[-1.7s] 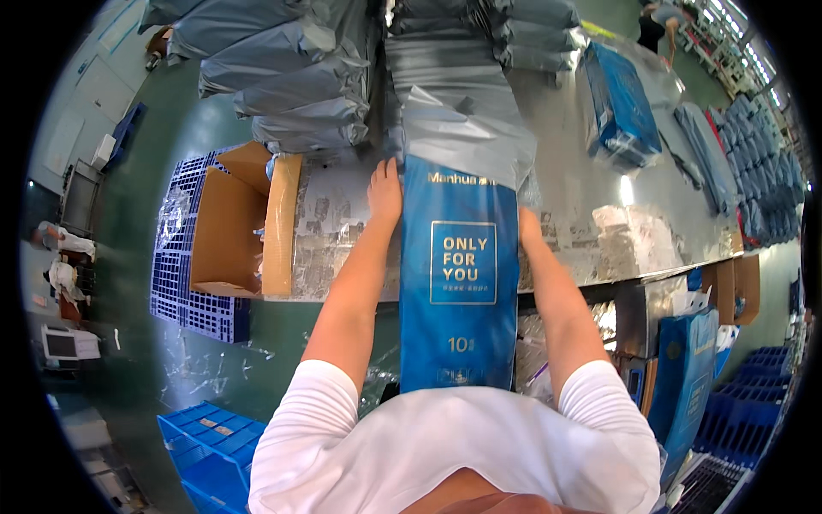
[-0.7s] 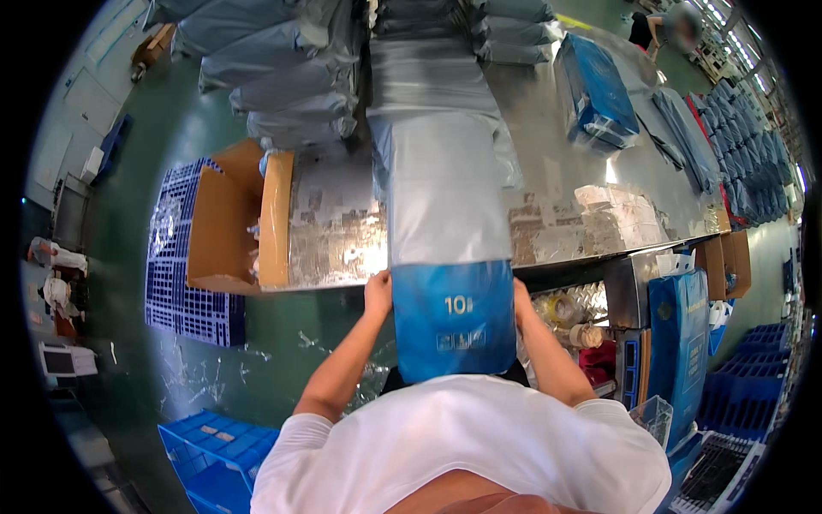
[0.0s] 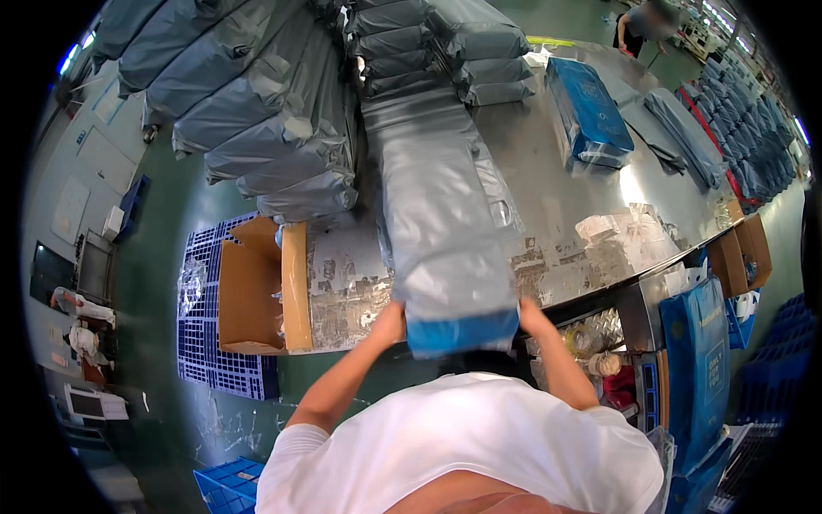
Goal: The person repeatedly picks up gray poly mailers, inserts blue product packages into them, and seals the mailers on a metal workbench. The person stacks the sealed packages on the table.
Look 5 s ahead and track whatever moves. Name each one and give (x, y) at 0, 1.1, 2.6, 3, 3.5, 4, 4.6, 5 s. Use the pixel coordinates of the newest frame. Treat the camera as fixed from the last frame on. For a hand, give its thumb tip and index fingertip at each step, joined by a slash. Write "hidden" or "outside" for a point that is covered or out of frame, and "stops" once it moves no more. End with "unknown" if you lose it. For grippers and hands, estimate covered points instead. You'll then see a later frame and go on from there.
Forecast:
gray poly mailer: (443, 218) (442, 204) (442, 181) (446, 181) (502, 120) (491, 22) stops
blue Manhua tissue package: (696, 360) (696, 360) (696, 360) (696, 360) (696, 360) (696, 360) (696, 360) (698, 340)
left hand: (408, 311)/(409, 305) (411, 312)/(414, 315) (389, 253)/(391, 264) (395, 229)/(400, 232) (456, 208)/(433, 186) (431, 14)/(431, 18) (455, 199)/(460, 197) (433, 239)/(429, 219)
right hand: (505, 305)/(501, 302) (442, 305)/(445, 300) (520, 221)/(524, 236) (502, 211)/(499, 214) (567, 200)/(567, 174) (530, 48)/(533, 44) (694, 220)/(694, 230) (671, 315)/(679, 321)

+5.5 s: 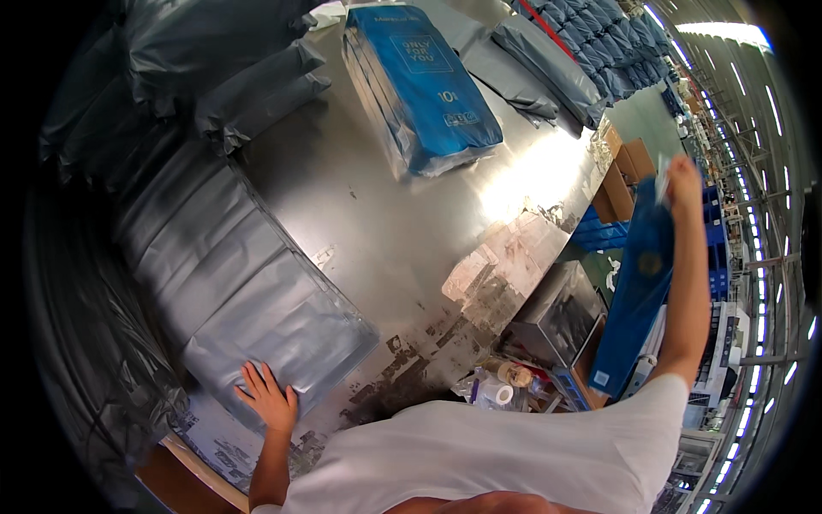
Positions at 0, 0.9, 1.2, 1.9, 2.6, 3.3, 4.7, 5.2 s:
blue Manhua tissue package: (638, 289) (433, 34) (433, 28) (452, 61) stops
blue Manhua tissue package: hidden (647, 309) (647, 309) (620, 331) (631, 352) (413, 289) (505, 58) (466, 61)
left hand: (286, 387)/(261, 366) (286, 386)/(260, 367) (286, 387)/(260, 367) (282, 384)/(255, 364) (308, 399)/(302, 384) (331, 288)/(336, 280) (402, 143)/(387, 120) (231, 346)/(204, 321)
right hand: (669, 159)/(669, 158) (502, 86)/(513, 96) (509, 99)/(515, 101) (566, 318)/(564, 304) (536, 289)/(541, 283) (449, 179)/(442, 183) (522, 124)/(508, 121) (459, 101)/(441, 101)

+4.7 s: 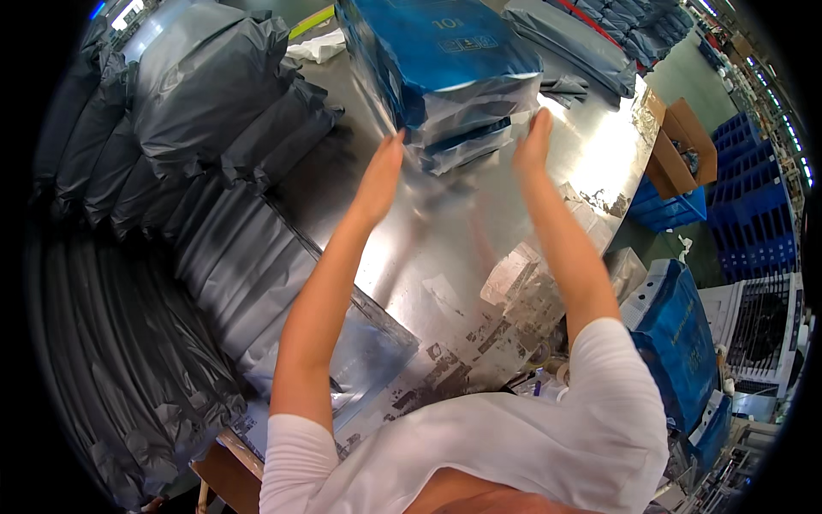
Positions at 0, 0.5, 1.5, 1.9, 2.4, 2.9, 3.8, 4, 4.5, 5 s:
blue Manhua tissue package: (437, 51) (456, 59) (431, 33) (421, 25) stops
blue Manhua tissue package: (677, 341) (677, 341) (672, 316) (642, 335) (300, 408) (290, 310) (322, 382) (346, 411) (321, 486) (349, 384)
left hand: (400, 158)/(388, 137) (285, 356)/(261, 336) (338, 401)/(324, 384) (344, 401)/(328, 384) (342, 399)/(331, 383) (329, 416)/(325, 408) (383, 472)/(386, 469) (390, 493)/(393, 494) outside (351, 469)/(351, 445)
right hand: (535, 108)/(526, 108) (476, 98)/(461, 101) (610, 307)/(614, 271) (605, 306)/(592, 302) (168, 255)/(169, 226) (391, 305)/(387, 304) (431, 426)/(428, 430) (453, 464)/(451, 462) (418, 508)/(411, 503) (415, 422)/(410, 394)

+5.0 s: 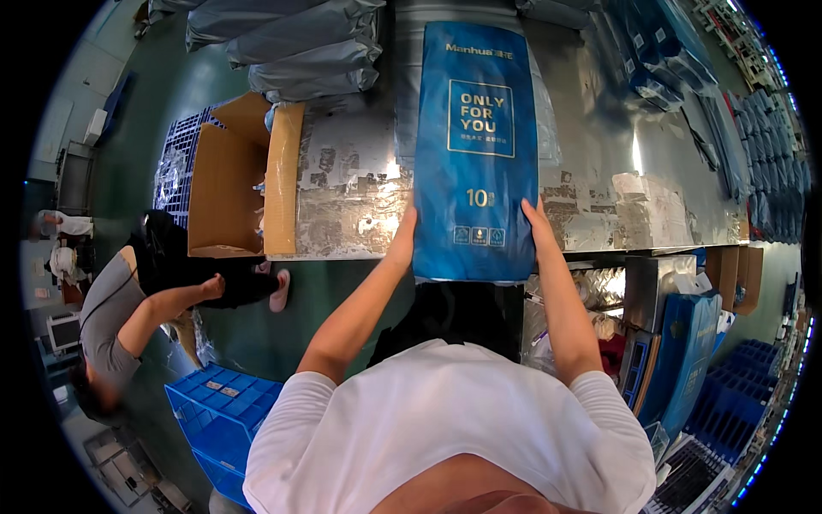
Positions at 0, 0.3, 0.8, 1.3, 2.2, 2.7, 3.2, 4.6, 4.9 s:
blue Manhua tissue package: (477, 148) (484, 212) (484, 212) (484, 212) (478, 233) (481, 246) hidden hidden hidden
gray poly mailer: (408, 84) (408, 84) (469, 60) (464, 57) (480, 110) (489, 119) (485, 123) (504, 118) (503, 87)
left hand: (412, 210)/(422, 198) (401, 224)/(403, 218) (413, 118)/(417, 113) (414, 96)/(418, 91) (415, 191)/(410, 190) (423, 216)/(420, 218) (424, 254)/(414, 262) (410, 202)/(429, 195) (404, 149)/(402, 157)
right hand: (526, 204)/(525, 191) (552, 206)/(550, 205) (537, 107)/(540, 108) (532, 103)/(527, 84) (532, 216)/(535, 213) (537, 244)/(534, 235) (468, 212)/(473, 194) (567, 217)/(553, 207) (574, 165)/(571, 179)

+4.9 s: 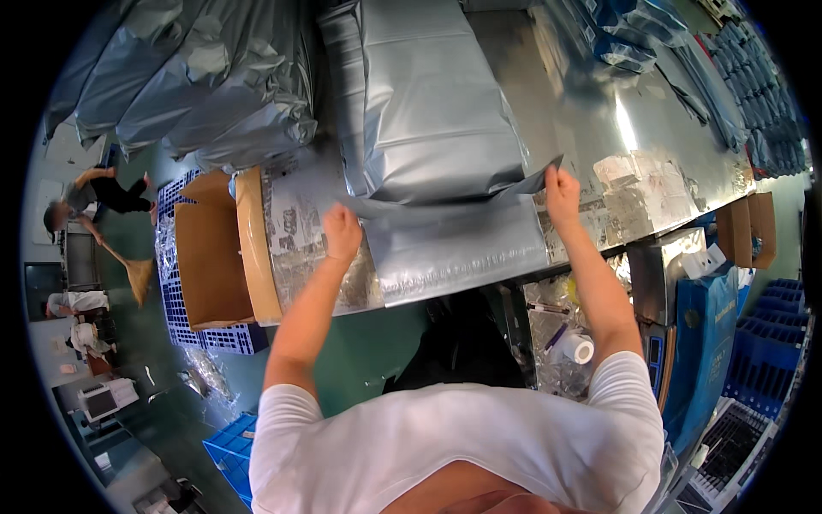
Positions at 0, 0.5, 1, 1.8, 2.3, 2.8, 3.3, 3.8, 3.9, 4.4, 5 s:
gray poly mailer: (434, 109) (436, 93) (448, 95) outside hidden hidden hidden hidden hidden hidden hidden
blue Manhua tissue package: (697, 341) (697, 341) (697, 341) (697, 341) (697, 341) (697, 341) (697, 341) (697, 341) (697, 341) (697, 341) (695, 317)
gray poly mailer: hidden hidden hidden (418, 103) (418, 103) (426, 103) (431, 98) (426, 45) (430, 43) (427, 54) (427, 54)
left hand: (354, 199)/(356, 207) (381, 169)/(382, 181) (359, 171)/(383, 162) outside (390, 83)/(384, 71) (410, 81)/(399, 55) (403, 65)/(401, 63) (395, 7)/outside (417, 47)/(409, 26) (404, 122)/(399, 96) (412, 165)/(415, 139)
right hand: (543, 170)/(544, 185) (511, 155)/(514, 160) (549, 153)/(530, 130) outside (499, 134)/(490, 118) (498, 156)/(489, 136) (488, 174)/(479, 147) (425, 120)/(423, 91) (422, 118)/(422, 89) (607, 203)/(609, 193) (671, 261)/(665, 263)

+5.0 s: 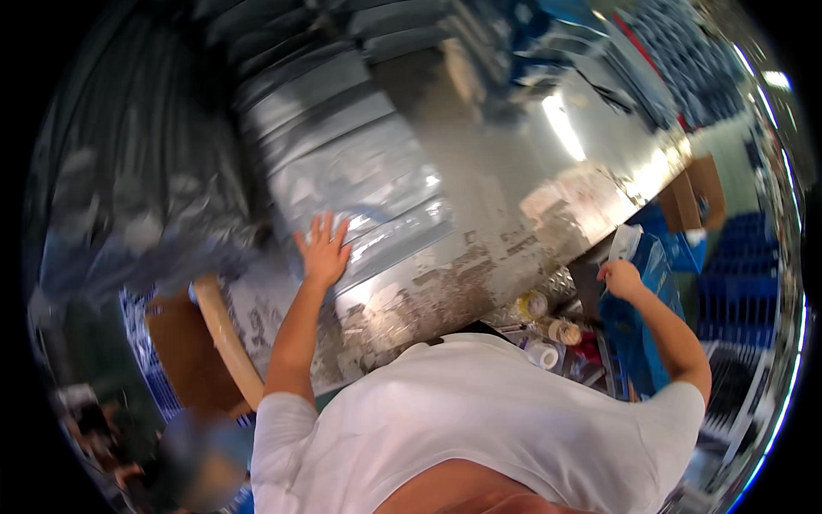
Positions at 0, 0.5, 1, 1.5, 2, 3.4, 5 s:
blue Manhua tissue package: (642, 308) (394, 175) (342, 158) (341, 187) (341, 291) (399, 301) hidden
gray poly mailer: (340, 148) (340, 148) (340, 148) (340, 148) hidden (332, 193) (357, 240)
left hand: (347, 247)/(344, 221) (350, 243)/(347, 220) (336, 255)/(330, 240) (354, 297)/(354, 296) (306, 331)/(319, 328) (308, 252)/(307, 244) (375, 363)/(371, 369)
right hand: (607, 273)/(601, 275) outside (438, 181)/(439, 183) (442, 239)/(440, 242) (464, 259)/(455, 266) (418, 170)/(419, 168) (391, 303)/(388, 289)

